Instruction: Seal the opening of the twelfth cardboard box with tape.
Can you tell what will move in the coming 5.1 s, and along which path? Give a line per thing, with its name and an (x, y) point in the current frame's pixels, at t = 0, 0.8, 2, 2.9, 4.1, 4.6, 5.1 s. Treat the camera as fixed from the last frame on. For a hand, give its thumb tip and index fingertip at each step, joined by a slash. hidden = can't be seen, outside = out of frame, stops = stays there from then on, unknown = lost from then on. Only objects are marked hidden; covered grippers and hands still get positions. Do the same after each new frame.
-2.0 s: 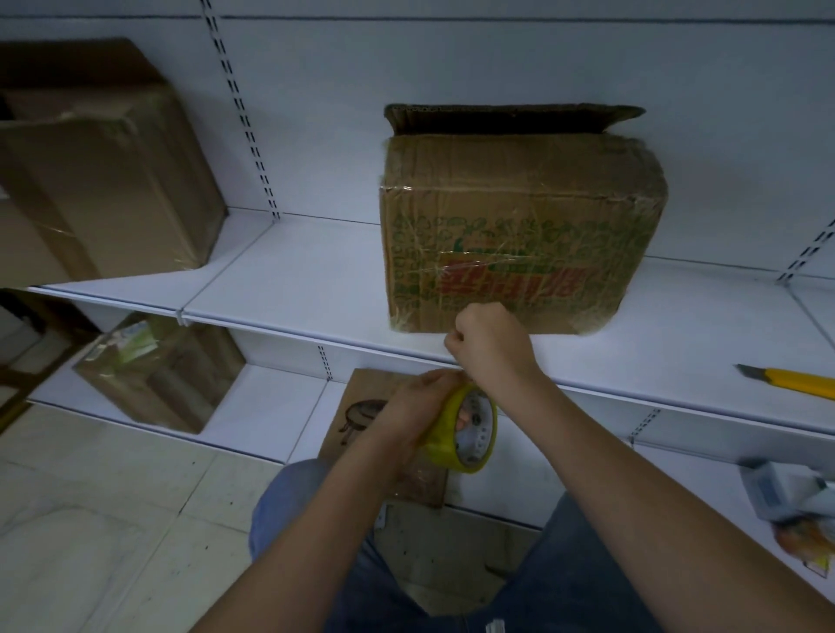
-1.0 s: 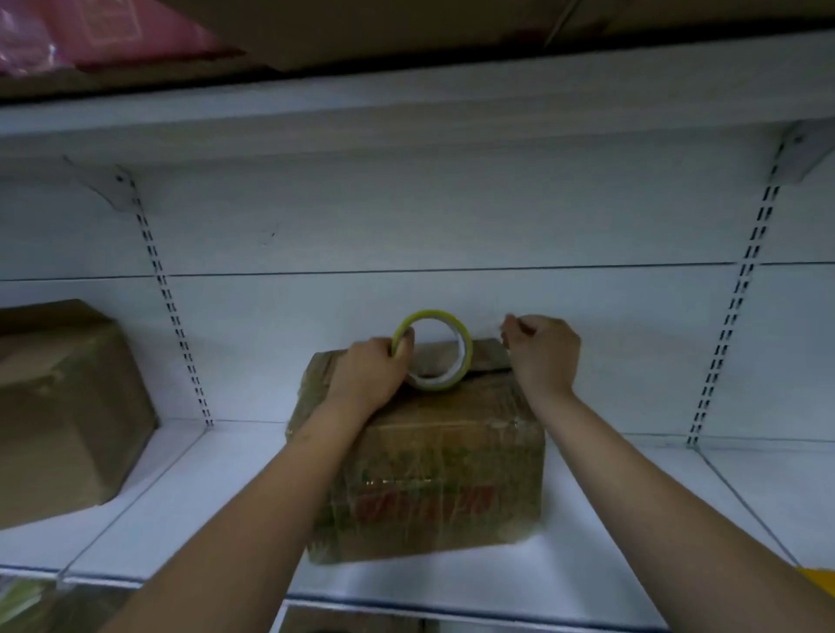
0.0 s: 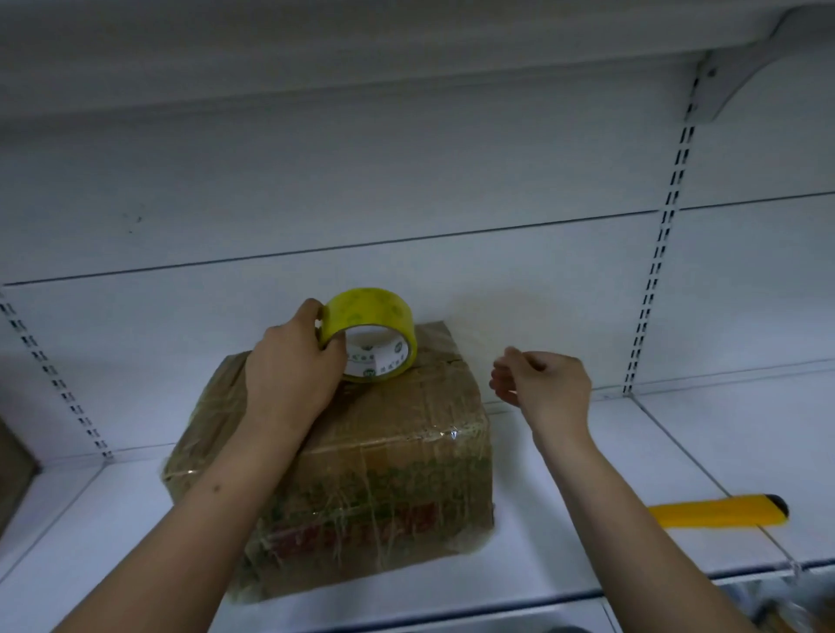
cardboard box with red and green print: (350, 467) (350, 467) (386, 467) (522, 513) (553, 448) (579, 436) (579, 436)
yellowish roll of clear tape: (369, 335) (373, 335) (180, 486) outside outside outside outside
yellow utility knife: (715, 513) (715, 513) (715, 513) (715, 513) (610, 432) (600, 562) outside
left hand: (337, 326)/(328, 321) (341, 332)/(334, 340) (212, 433)/(220, 374) (451, 535)/(451, 549) (633, 572)/(657, 606) (633, 574)/(628, 569) (596, 620)/(596, 628)
right hand: (509, 350)/(495, 367) (459, 313)/(456, 329) (190, 443)/(260, 370) (519, 505)/(459, 446) (574, 487)/(641, 436) (596, 599)/(613, 515) outside

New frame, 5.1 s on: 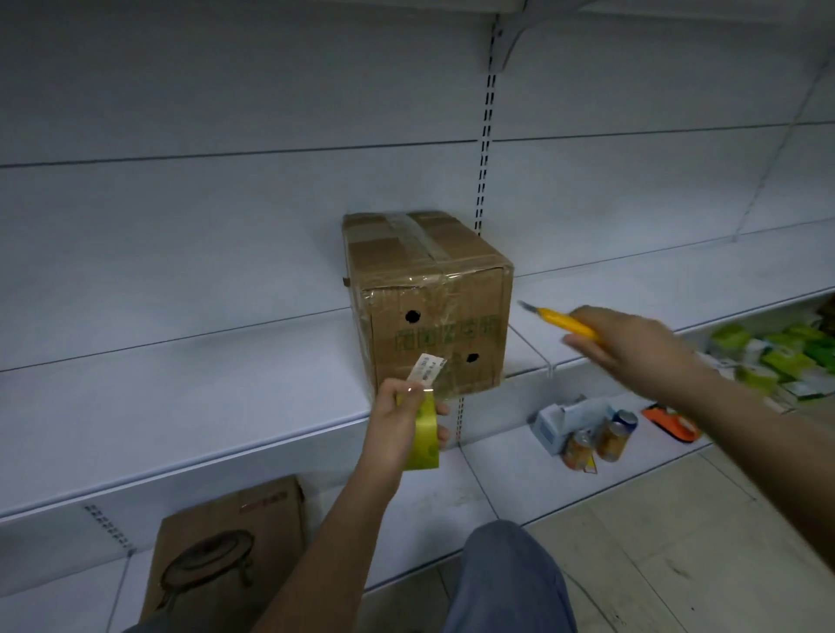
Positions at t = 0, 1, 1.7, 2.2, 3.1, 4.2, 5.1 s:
cardboard box with red and green print: (428, 303) (428, 303) (428, 303) (428, 309) (445, 308) (466, 298) (499, 294)
yellowish roll of clear tape: (420, 429) (154, 535) (175, 510) (168, 493) (168, 493) (112, 462) (238, 270)
yellow utility knife: (564, 322) (296, 392) stops
left hand: (421, 386)/(422, 392) (193, 487)/(194, 482) (177, 444)/(186, 479) (370, 273)/(378, 260) (153, 415)/(155, 399) (173, 404)/(182, 408) (312, 289)/(269, 209)
right hand: (562, 336)/(571, 330) (184, 457)/(176, 463) (193, 433)/(192, 404) (439, 293)/(446, 265) (491, 211)/(517, 189) (305, 258)/(336, 216) (333, 232)/(344, 250)

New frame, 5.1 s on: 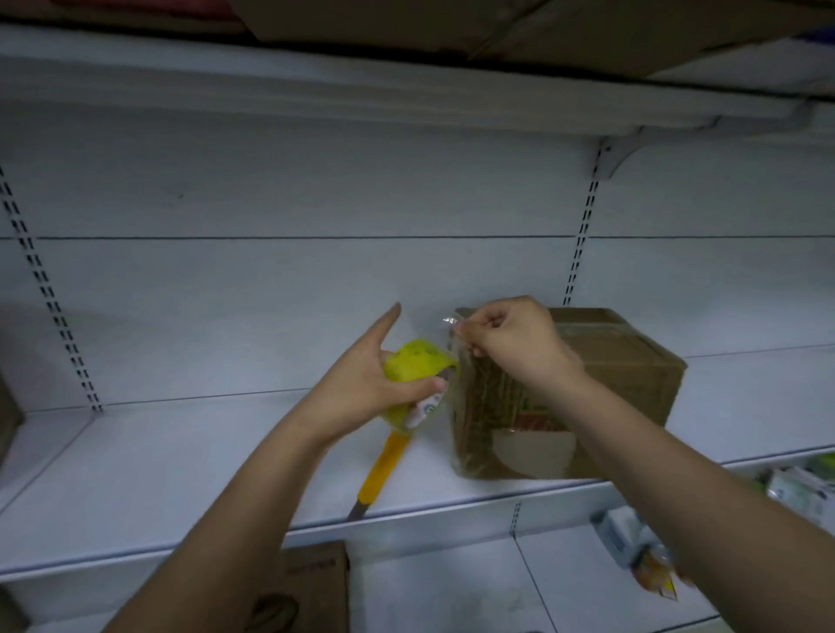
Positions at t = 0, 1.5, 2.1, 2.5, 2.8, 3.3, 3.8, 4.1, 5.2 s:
cardboard box with red and green print: (568, 392) (568, 392) (568, 392) (568, 392) (618, 382) (673, 374) (678, 379) stops
yellowish roll of clear tape: (417, 382) (503, 325) (491, 338) (523, 362) (528, 358) (590, 361) (589, 365) (575, 379) (584, 399)
yellow utility knife: (382, 470) (382, 470) (382, 470) (382, 470) (382, 470) hidden hidden hidden (630, 336)
left hand: (440, 384)/(403, 302) (454, 331)/(481, 296) (454, 346)/(485, 315) (494, 378)/(521, 346) (496, 377)/(522, 340) (582, 379)/(584, 339) (589, 370)/(593, 341) (559, 387)/(549, 344) (477, 392)/(481, 383)
right hand: (455, 325)/(465, 344) (703, 368)/(689, 376) (722, 399)/(706, 407) (728, 402)/(783, 427) (683, 371)/(677, 360) (633, 361)/(634, 343) (620, 374)/(619, 346) (595, 414)/(599, 369) (625, 356)/(635, 345)

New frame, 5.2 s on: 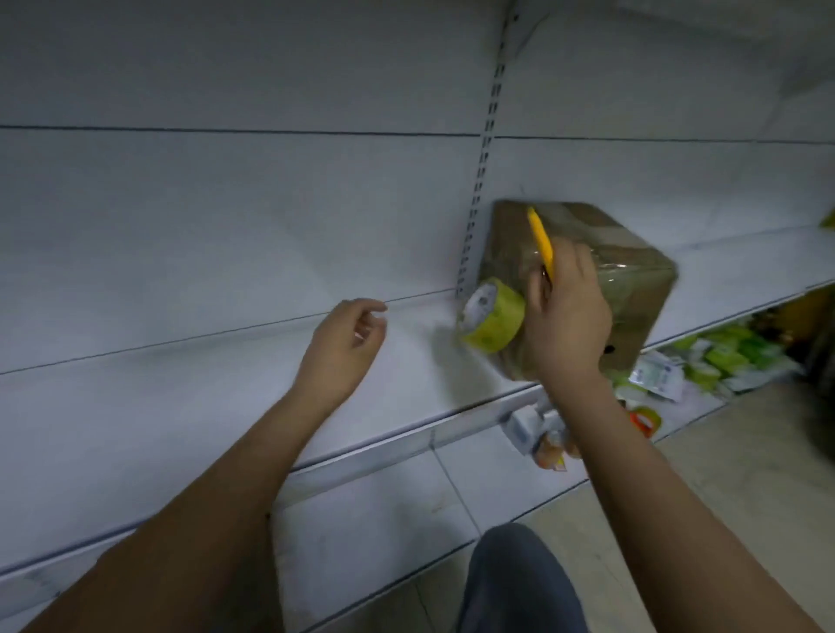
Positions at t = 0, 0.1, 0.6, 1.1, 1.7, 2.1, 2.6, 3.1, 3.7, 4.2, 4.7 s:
cardboard box with red and green print: (587, 287) (587, 287) (577, 273) (579, 286) (581, 280) (575, 289) (569, 285) (279, 356) (224, 384) (73, 541) (73, 541)
yellowish roll of clear tape: (491, 316) (491, 316) (473, 308) (453, 322) (421, 316) (487, 295) (483, 236) outside outside outside outside
yellow utility knife: (541, 241) (558, 243) (560, 267) (532, 378) (485, 362) stops
left hand: (380, 322)/(384, 311) (474, 299)/(457, 277) (504, 302)/(503, 298) (484, 304)/(484, 308) (440, 287)/(440, 292) (490, 255)/(495, 257) (469, 191)/(466, 192) (12, 278)/outside outside outside outside
right hand: (536, 265)/(545, 252) (545, 257)/(560, 255) (545, 272)/(555, 254) (511, 433)/(536, 407) (534, 276)/(542, 263) (596, 232)/(616, 220) (688, 234)/(676, 214) (422, 267)/(448, 218) (140, 391)/(200, 352) outside/(8, 315) (328, 262)/(329, 279)

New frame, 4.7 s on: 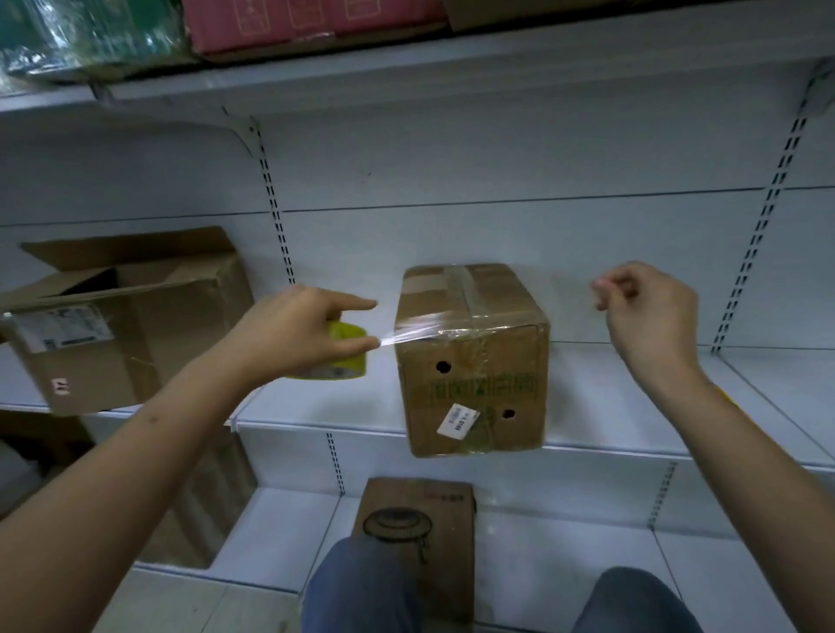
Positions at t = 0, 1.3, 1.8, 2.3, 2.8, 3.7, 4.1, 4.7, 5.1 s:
cardboard box with red and green print: (471, 362) (490, 349) (500, 350) (557, 339) (542, 335) (561, 339) stops
yellowish roll of clear tape: (333, 352) (419, 354) (432, 368) (611, 388) (600, 409) (557, 410) (526, 428) (473, 477) (473, 471)
yellow utility knife: (736, 418) (736, 418) (736, 418) (748, 384) (618, 272) (695, 390) (705, 427) stops
left hand: (388, 341)/(380, 299) (444, 346)/(445, 313) (449, 346)/(466, 317) (645, 362)/(601, 299) (617, 365)/(606, 368) (570, 370)/(573, 374) (528, 409)/(532, 393) (480, 437)/(442, 403) (464, 420)/(430, 403)
right hand: (592, 278)/(590, 290) (562, 304)/(564, 280) (550, 378)/(550, 344) (763, 422)/(770, 418) (637, 298)/(639, 279) (712, 413)/(723, 415) (539, 394)/(541, 390) (476, 416)/(481, 424) (478, 419)/(490, 403)

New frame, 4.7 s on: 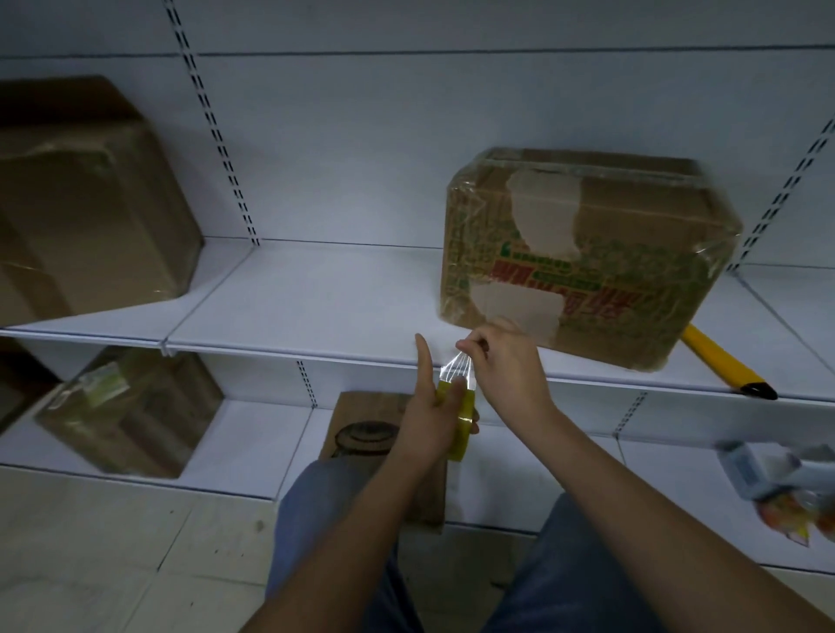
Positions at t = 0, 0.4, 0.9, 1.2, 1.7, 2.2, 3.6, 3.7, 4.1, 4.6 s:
cardboard box with red and green print: (584, 255) (584, 255) (604, 243) (579, 242) (586, 238) (574, 237) hidden hidden hidden hidden
left hand: (466, 371)/(420, 329) (445, 347)/(405, 326) (580, 163)/(573, 167) (595, 188)/(594, 187) (597, 189)/(596, 189) (488, 164)/(470, 193) unknown
right hand: (461, 343)/(466, 352) (462, 345)/(477, 327) (808, 212)/(795, 185) (718, 230)/(721, 196) (762, 186)/(801, 157) (728, 210)/(737, 177) unknown

